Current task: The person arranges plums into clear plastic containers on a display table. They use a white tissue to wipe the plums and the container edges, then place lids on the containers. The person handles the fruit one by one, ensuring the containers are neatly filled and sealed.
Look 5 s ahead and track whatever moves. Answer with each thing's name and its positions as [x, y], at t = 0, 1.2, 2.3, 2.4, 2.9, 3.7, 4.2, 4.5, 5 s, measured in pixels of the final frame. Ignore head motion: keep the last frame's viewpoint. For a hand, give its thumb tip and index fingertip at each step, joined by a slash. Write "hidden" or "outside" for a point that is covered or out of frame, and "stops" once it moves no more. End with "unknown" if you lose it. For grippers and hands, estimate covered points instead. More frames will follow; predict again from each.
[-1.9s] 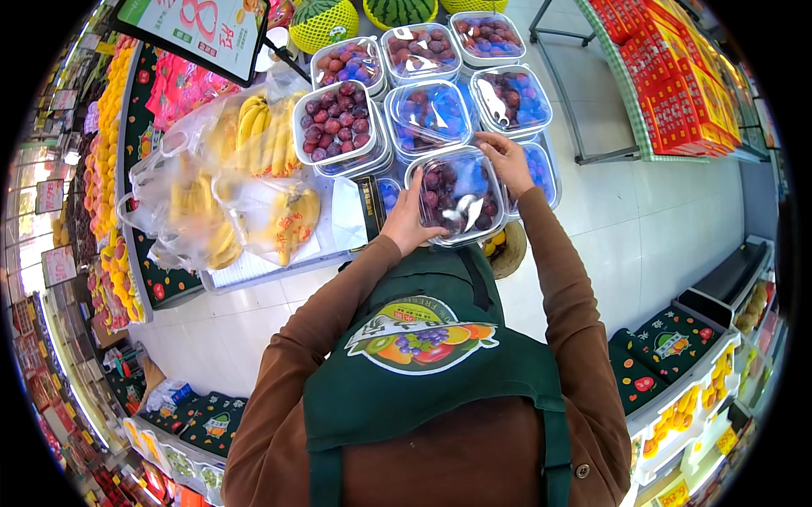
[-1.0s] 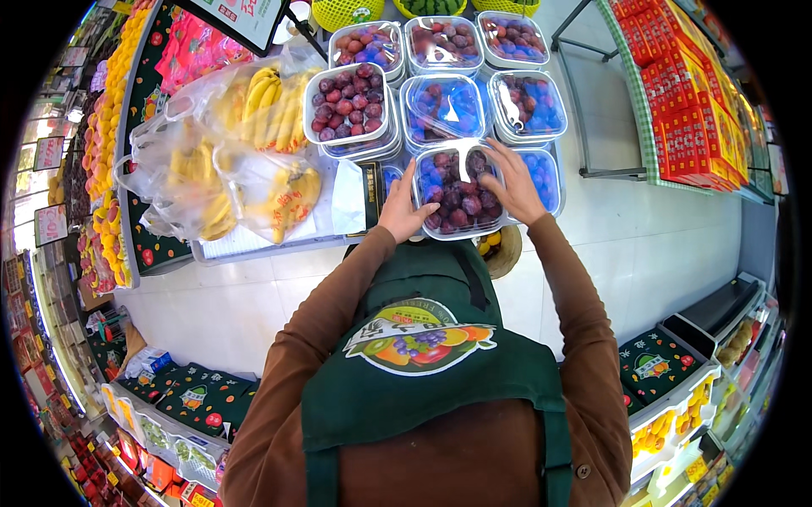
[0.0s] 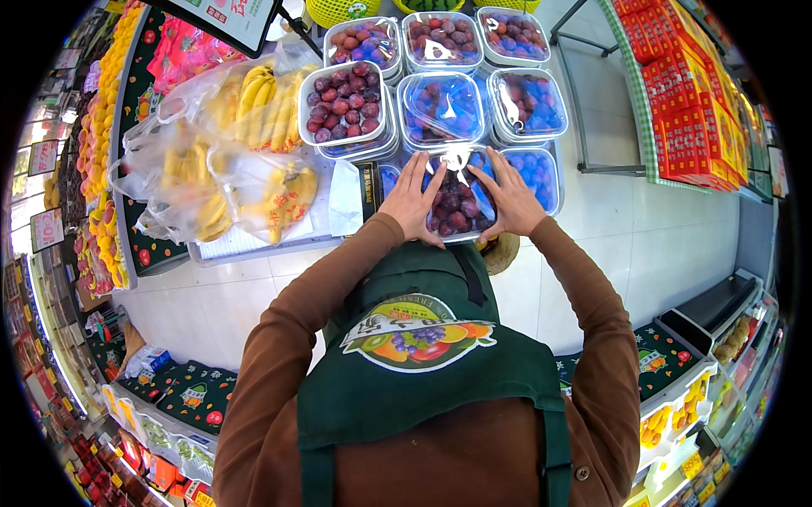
left hand: [440, 243]/[444, 162] [439, 246]/[460, 176] [439, 247]/[458, 175] [440, 248]/[458, 176] [421, 194]/[406, 180] [422, 170]/[414, 161] [431, 180]/[408, 163] [431, 172]/[402, 147] [450, 229]/[459, 151]
right hand: [483, 240]/[471, 167] [481, 239]/[470, 167] [485, 145]/[474, 150] [486, 146]/[475, 150] [509, 165]/[492, 162] [498, 160]/[493, 150] [503, 174]/[504, 158] [500, 164]/[501, 143] [479, 179]/[486, 144]

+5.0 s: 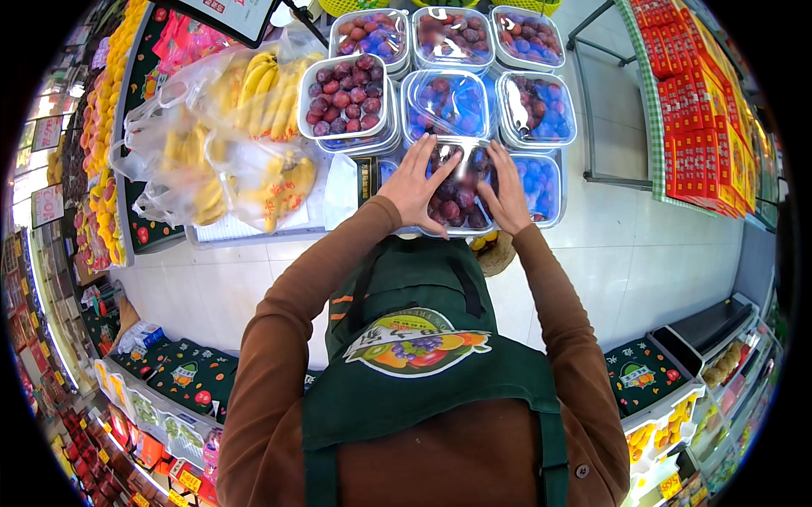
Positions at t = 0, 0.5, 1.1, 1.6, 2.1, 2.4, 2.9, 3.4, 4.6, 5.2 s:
clear plastic container of plums: [457, 188] [458, 188] [457, 186] [456, 185] [458, 187] [457, 185] [433, 209] [426, 235] [425, 274] [427, 278]
clear plastic lid: [457, 185] [458, 185] [457, 184] [456, 182] [459, 184] [458, 182] [433, 207] [426, 232] [427, 274] [428, 277]
black and gold tissue pack: [357, 186] [357, 186] [357, 186] [357, 186] [357, 186] [357, 186] [357, 186] [363, 190] [375, 31] [366, 25]
clear plastic container of plums: [387, 171] [387, 171] [387, 171] [387, 171] [387, 171] [387, 171] [387, 171] [387, 171] [387, 171] [383, 196]
left hand: [444, 233]/[460, 153] [434, 236]/[466, 166] [428, 237]/[468, 173] [430, 239]/[464, 174] [429, 238]/[441, 160] [412, 183]/[412, 171] [384, 216]/[389, 195] [365, 206]/[345, 199] [367, 22]/[363, 27] [350, 202]/[345, 201]
right hand: [478, 183]/[489, 148] [481, 237]/[472, 161] [482, 238]/[470, 161] [482, 240]/[473, 165] [483, 234]/[496, 162] [506, 184]/[503, 164] [480, 214]/[476, 197] [466, 250]/[450, 240] [451, 311]/[442, 288] [459, 313]/[447, 288]

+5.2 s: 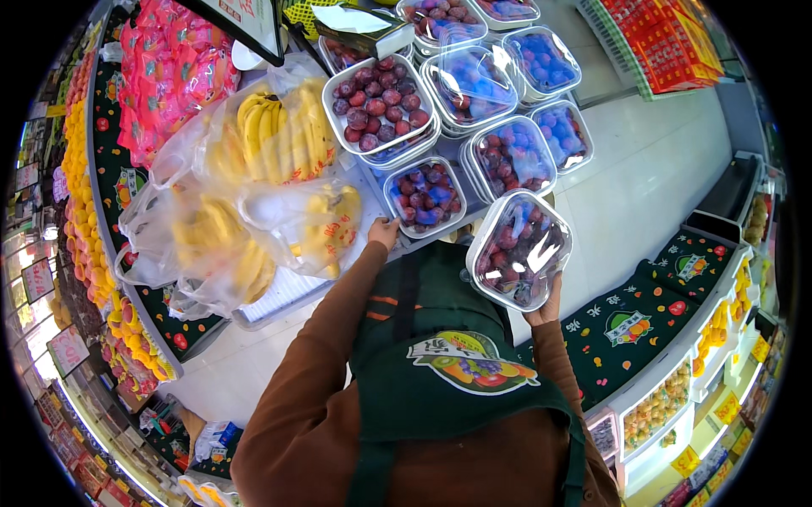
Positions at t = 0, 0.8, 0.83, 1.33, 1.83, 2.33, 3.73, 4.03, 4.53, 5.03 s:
clear plastic container of plums: [519, 251] [523, 264] [523, 263] [487, 247] [431, 205] [430, 198] stops
clear plastic lid: [520, 250] [524, 263] [524, 262] [487, 244] [431, 204] [430, 197] stops
clear plastic container of plums: [425, 198] [434, 191] [435, 192] [379, 228] [325, 293] [333, 304] [506, 171] [508, 172] stops
clear plastic lid: [425, 195] [434, 189] [435, 190] [378, 226] [323, 291] [332, 302] [509, 166] stops
left hand: [398, 216]/[388, 218] [423, 193]/[413, 199] [423, 193]/[414, 198] [365, 244]/[354, 234] [298, 329]/[300, 303] [301, 338]/[307, 307] [475, 172]/[469, 181] [474, 150]/[464, 152] [462, 141]/[466, 141] [471, 140]/[469, 134]
right hand: [559, 270]/[534, 254] [562, 283]/[537, 266] [561, 284]/[536, 266] [527, 258]/[512, 246] [457, 199]/[455, 188] [458, 179]/[457, 175] [538, 131]/[524, 123] [525, 125]/[516, 124] [517, 122]/[510, 124] [522, 113]/[507, 120]

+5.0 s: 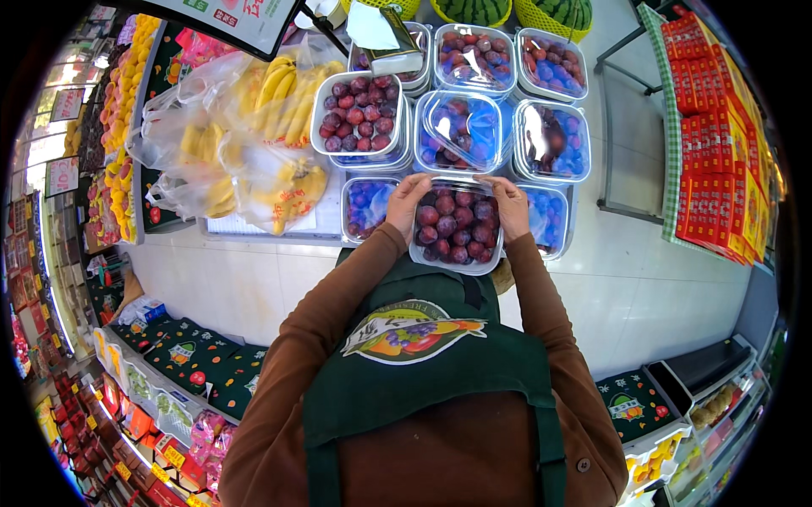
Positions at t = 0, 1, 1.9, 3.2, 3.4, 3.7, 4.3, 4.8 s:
clear plastic lid: [455, 222] [524, 220] [480, 94] stops
pair of dark red plums: hidden hidden hidden hidden hidden [476, 218] [504, 122] [510, 113]
handful of dark red plums: hidden hidden hidden hidden hidden [457, 222] [458, 195] [473, 115]
left hand: [426, 182]/[431, 176] [422, 236]/[416, 234] [448, 260]/[456, 195] [451, 249]/[465, 202] [453, 247]/[461, 200] [459, 244]/[466, 200] [465, 213]/[464, 187] [483, 125]/[471, 105]
right hand: [494, 180]/[479, 180] [582, 235]/[581, 236] [487, 242]/[484, 185] [470, 238]/[465, 190] [466, 238]/[472, 194] [470, 236]/[471, 203] [490, 128]/[501, 108] [501, 159]/[510, 130]

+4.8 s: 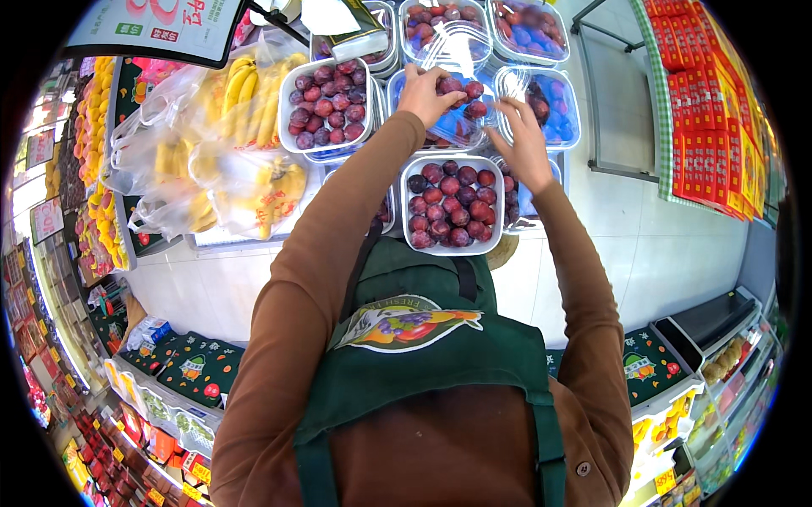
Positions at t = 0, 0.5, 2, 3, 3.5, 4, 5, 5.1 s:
handful of dark red plums: [469, 218] [466, 220] [501, 75] [509, 82] stops
dark red plum: hidden hidden [444, 171] [432, 114] [468, 132] stops
left hand: [463, 98]/[448, 79] [469, 97]/[444, 74] [446, 198]/[456, 164] [433, 128]/[429, 94] [427, 213]/[427, 203] [431, 255]/[443, 231] [433, 256]/[449, 233] [434, 259]/[451, 236]
right hand: [485, 132]/[492, 101] [471, 249]/[459, 229] [490, 86]/[493, 65] [464, 224]/[465, 220] [462, 220]/[457, 217] [450, 215]/[443, 207] [510, 216]/[510, 208] [485, 180]/[486, 170]

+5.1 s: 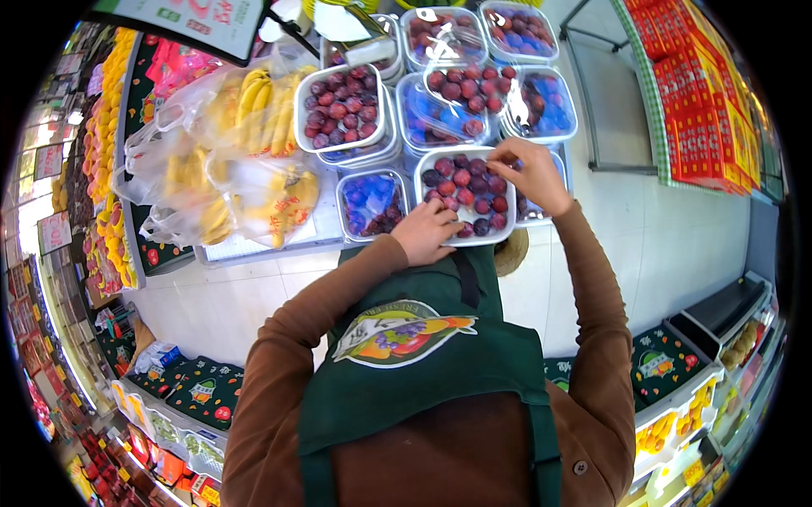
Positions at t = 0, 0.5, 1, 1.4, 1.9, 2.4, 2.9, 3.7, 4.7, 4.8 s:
black and gold tissue pack: [355, 33] [349, 32] [358, 19] [359, 2] [401, 16] [400, 29] stops
white tissue: hidden [336, 21] outside [367, 1] [425, 46] [490, 112] [474, 190] [483, 201] [478, 222] [478, 222]
right hand: [493, 167]/[493, 158] [363, 52]/[352, 48] outside outside outside [539, 158]/[523, 138] [482, 232]/[473, 223] [510, 223]/[501, 197] [507, 221]/[495, 208] [504, 213]/[493, 199]

